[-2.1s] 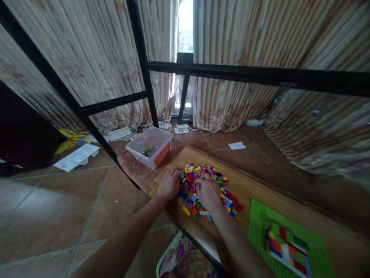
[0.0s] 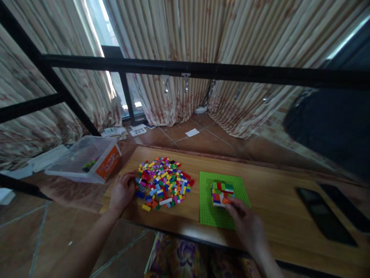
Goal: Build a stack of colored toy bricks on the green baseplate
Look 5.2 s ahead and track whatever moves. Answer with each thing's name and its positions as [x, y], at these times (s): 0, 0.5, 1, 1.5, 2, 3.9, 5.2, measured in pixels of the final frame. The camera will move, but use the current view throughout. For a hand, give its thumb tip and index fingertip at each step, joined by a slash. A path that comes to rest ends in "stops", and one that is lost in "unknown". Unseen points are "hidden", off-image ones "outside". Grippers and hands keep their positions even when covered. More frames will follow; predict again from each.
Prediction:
orange brick: [227, 201] [230, 191] [230, 191] [228, 191] stops
right hand: [226, 203]/[226, 200] [232, 193]/[230, 190] [231, 193]/[230, 189] [231, 193]/[229, 192] [234, 197]/[227, 193] [194, 241]/[187, 224] [238, 202]/[237, 196]

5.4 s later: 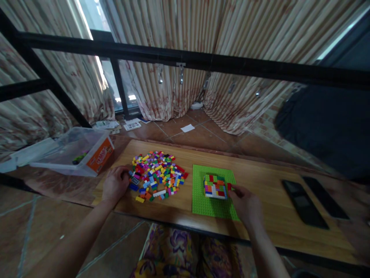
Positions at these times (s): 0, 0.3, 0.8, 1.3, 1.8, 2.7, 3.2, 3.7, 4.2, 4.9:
red brick: [230, 187] [225, 184] [223, 183] [221, 182] [218, 181] [226, 186] stops
right hand: [231, 190]/[230, 187] [226, 187]/[225, 185] [223, 186]/[223, 184] [224, 186]/[223, 184] [221, 185]/[220, 184] [229, 191]/[228, 186] [206, 196]/[227, 181] [209, 191]/[238, 183] [169, 198]/[165, 194] [161, 189]/[159, 190]

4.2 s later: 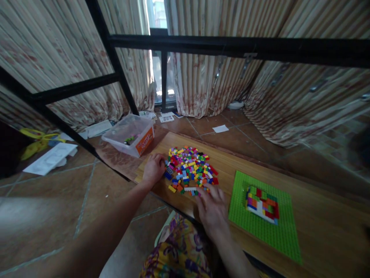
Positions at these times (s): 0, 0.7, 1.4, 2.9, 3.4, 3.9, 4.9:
long white brick: [190, 189] [189, 183] [189, 177] [253, 207] [261, 198] [255, 195] [256, 195]
left hand: [162, 162]/[166, 162] [162, 160]/[164, 161] [162, 160]/[164, 160] [160, 158]/[160, 157] [217, 183]/[218, 179] [248, 188]/[251, 191] [247, 189]/[248, 189]
right hand: [201, 196]/[196, 190] [192, 184]/[189, 184] [192, 182]/[187, 180] [264, 214]/[257, 208] [273, 206]/[265, 201] [265, 197]/[261, 195] [266, 195]/[265, 190]

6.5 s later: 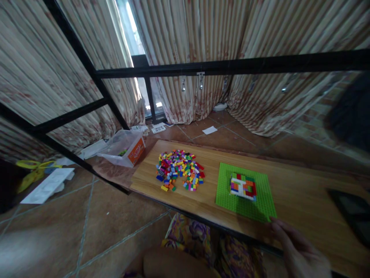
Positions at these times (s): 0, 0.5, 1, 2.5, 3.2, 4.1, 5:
blue brick: [160, 178] [160, 178] hidden [207, 189] [249, 184] [248, 184] [249, 182]
right hand: [273, 224]/[272, 223] [247, 212]/[246, 210] [214, 206]/[212, 203] [230, 204]/[226, 199] [254, 187]/[250, 185] [252, 186]/[248, 183] [254, 184]/[253, 180]

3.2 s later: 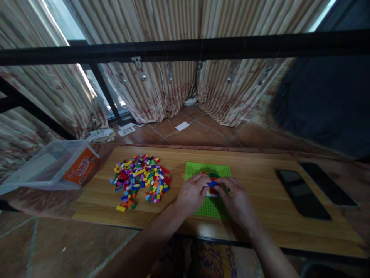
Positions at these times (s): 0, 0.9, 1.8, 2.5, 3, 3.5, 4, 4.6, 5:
gray brick: hidden hidden hidden hidden hidden [118, 191] [124, 194] [198, 191] [205, 183]
left hand: [208, 188]/[213, 186] [204, 181]/[207, 175] [208, 180]/[207, 173] [207, 180]/[203, 170] [128, 204]/[129, 196] [117, 198]/[122, 188] [125, 196]/[128, 192] [194, 187]/[194, 196] [206, 186]/[203, 193]
right hand: [216, 186]/[213, 184] [215, 185]/[212, 181] [217, 182]/[217, 176] [218, 180]/[218, 176] [240, 202]/[239, 198] unknown

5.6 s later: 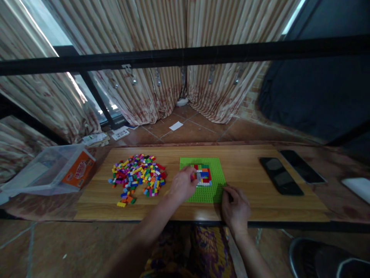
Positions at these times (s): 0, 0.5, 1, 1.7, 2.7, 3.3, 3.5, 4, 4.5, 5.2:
small orange brick: hidden hidden hidden hidden [127, 204] [137, 197] [150, 191] [160, 183] [165, 184] hidden
left hand: [196, 180]/[197, 174] [199, 179]/[201, 179] [201, 180]/[201, 182] [154, 179]/[158, 173] [109, 191]/[115, 186] stops
right hand: [226, 192]/[223, 189] [226, 192]/[223, 189] [225, 192]/[223, 189] [225, 192]/[224, 189] [143, 211]/[141, 206] [140, 200]/[141, 198] [151, 194]/[153, 188] [160, 186]/[163, 186] [163, 186]/[168, 183] [167, 180]/[162, 174]

